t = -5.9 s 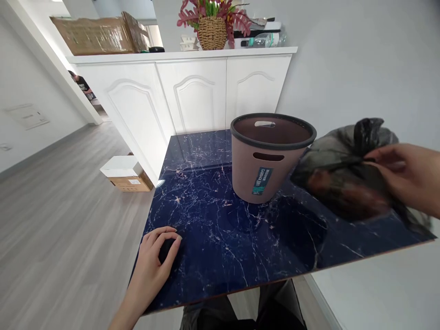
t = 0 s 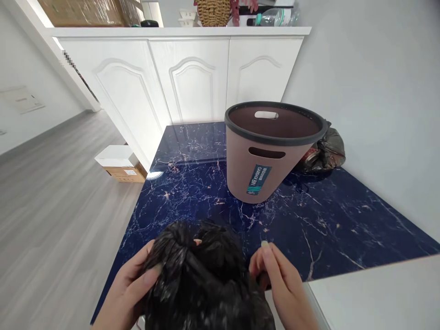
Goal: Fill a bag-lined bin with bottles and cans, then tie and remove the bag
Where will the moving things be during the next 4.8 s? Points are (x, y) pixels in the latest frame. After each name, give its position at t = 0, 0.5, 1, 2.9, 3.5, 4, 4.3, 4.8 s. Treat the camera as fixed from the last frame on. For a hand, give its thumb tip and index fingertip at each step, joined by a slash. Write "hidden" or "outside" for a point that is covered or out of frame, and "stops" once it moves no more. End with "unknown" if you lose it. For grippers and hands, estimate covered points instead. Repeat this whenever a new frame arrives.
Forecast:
empty black trash bag: (201, 280) (188, 274) (198, 222) (166, 248) (186, 252) (171, 248) (166, 269) (201, 307)
right hand: (260, 247)/(253, 271) (240, 231)/(245, 238) (261, 250)/(264, 236) (219, 257)/(217, 271) (270, 234)/(258, 235) (293, 293)/(288, 302) unknown

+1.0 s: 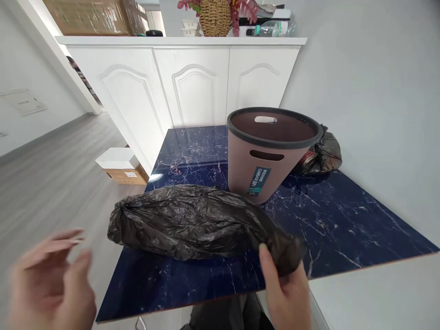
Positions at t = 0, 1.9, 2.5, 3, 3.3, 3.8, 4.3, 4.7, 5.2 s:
empty black trash bag: (199, 223) (169, 248) (189, 252) (174, 252) (169, 278) (207, 321) (237, 241) (240, 289) (241, 245)
right hand: (262, 247)/(265, 234) (223, 253)/(221, 266) (271, 229)/(260, 231) (292, 277)/(288, 283) unknown

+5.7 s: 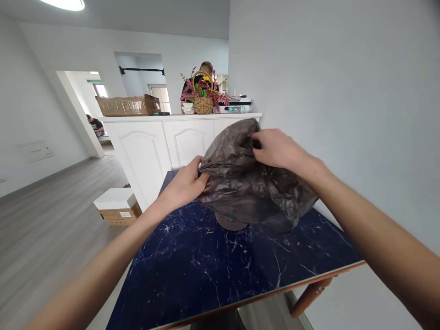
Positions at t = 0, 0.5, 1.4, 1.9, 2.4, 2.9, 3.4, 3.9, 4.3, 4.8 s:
empty black trash bag: (251, 182) (237, 195) (232, 187) (235, 181) (234, 179) (232, 177) (233, 182) (233, 183) (238, 189) (240, 191)
left hand: (209, 174)/(211, 171) (205, 177)/(208, 183) (201, 156)/(205, 161) (213, 154)/(216, 160) (218, 158)/(214, 167) (226, 204)/(222, 193) (224, 204)/(219, 210) (210, 190)/(204, 205) (216, 208)/(208, 220) (205, 206)/(210, 218)
right hand: (253, 150)/(251, 152) (225, 192)/(225, 190) (231, 181)/(230, 185) (244, 153)/(245, 154) (250, 169)/(253, 168) (249, 171)/(248, 169) (265, 212)/(259, 208) (258, 188)/(258, 191) (267, 177)/(269, 176) (261, 182)/(252, 186)

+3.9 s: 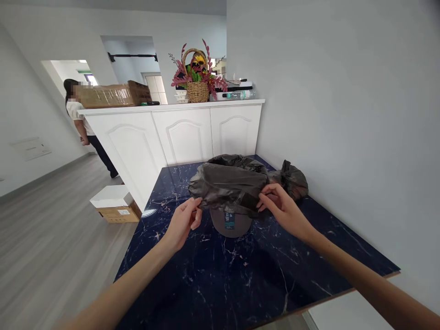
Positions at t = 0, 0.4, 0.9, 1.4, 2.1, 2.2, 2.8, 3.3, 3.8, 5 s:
empty black trash bag: (230, 184) (236, 191) (239, 192) (232, 193) (347, 214) (357, 209) (318, 190) stops
mauve plastic waste bin: (232, 221) (232, 221) (232, 221) (228, 223) (319, 241) (325, 237) (331, 226) stops
left hand: (202, 198)/(195, 216) (211, 217)/(202, 230) (197, 214)/(204, 227) (192, 214)/(200, 225) (198, 217)/(203, 228) (198, 217)/(203, 228) (202, 218)/(205, 230) (205, 205)/(205, 215) (212, 208)/(212, 218) (214, 213)/(214, 217)
right hand: (261, 195)/(261, 197) (273, 181)/(275, 178) (264, 184)/(253, 188) (233, 203)/(233, 197) (344, 213)/(340, 204) (348, 204)/(345, 197) (255, 222)/(250, 219) (230, 201)/(232, 209) stops

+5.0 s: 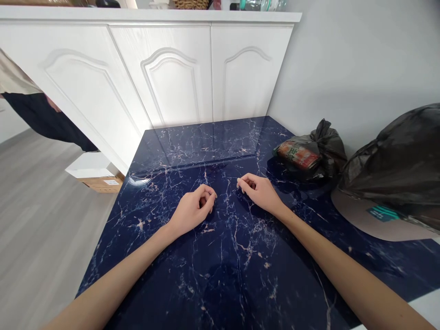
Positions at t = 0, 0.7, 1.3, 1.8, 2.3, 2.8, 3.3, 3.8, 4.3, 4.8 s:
filled black trash bag: (312, 154) (312, 154) (312, 154) (312, 154) (312, 154) (314, 148) (287, 154) (231, 167) (232, 168) (221, 185)
left hand: (215, 195)/(215, 199) (216, 196)/(216, 199) (217, 196)/(217, 199) (216, 198)/(216, 201) (217, 199)/(216, 202) (216, 201)/(217, 203) (216, 202)/(217, 204) (205, 187)/(201, 176) (213, 196)/(215, 185) (199, 187)/(199, 179)
right hand: (237, 180)/(240, 189) (238, 180)/(241, 189) (239, 180)/(241, 189) (262, 168)/(259, 161) (301, 155)/(300, 143) (289, 164)/(302, 147) (265, 170)/(274, 150) (234, 194)/(227, 175) (242, 182)/(238, 166) (231, 197)/(229, 189)

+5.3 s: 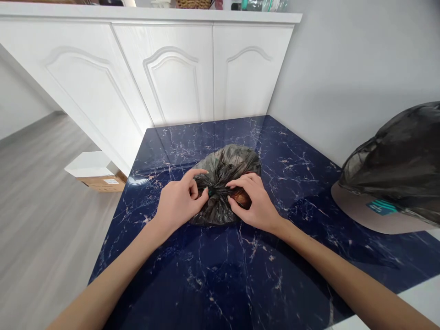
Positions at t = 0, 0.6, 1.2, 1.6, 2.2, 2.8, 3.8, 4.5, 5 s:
filled black trash bag: (223, 182) (218, 183) (224, 184) (222, 183) (218, 195) (230, 204) (201, 208) stops
orange drink can: hidden hidden hidden hidden (184, 193) (188, 191) (135, 177) (114, 180) hidden
left hand: (207, 189)/(206, 174) (179, 167)/(174, 172) (198, 190)/(209, 189) (200, 181)/(200, 190) (166, 197)/(166, 208) (181, 201)/(197, 186) (133, 179)/(138, 172) (105, 172)/(112, 175) unknown
right hand: (232, 197)/(227, 189) (248, 185)/(241, 184) (239, 206)/(241, 201) (240, 215)/(239, 208) (234, 206)/(240, 218) (238, 196)/(244, 209) (240, 191)/(246, 203) stops

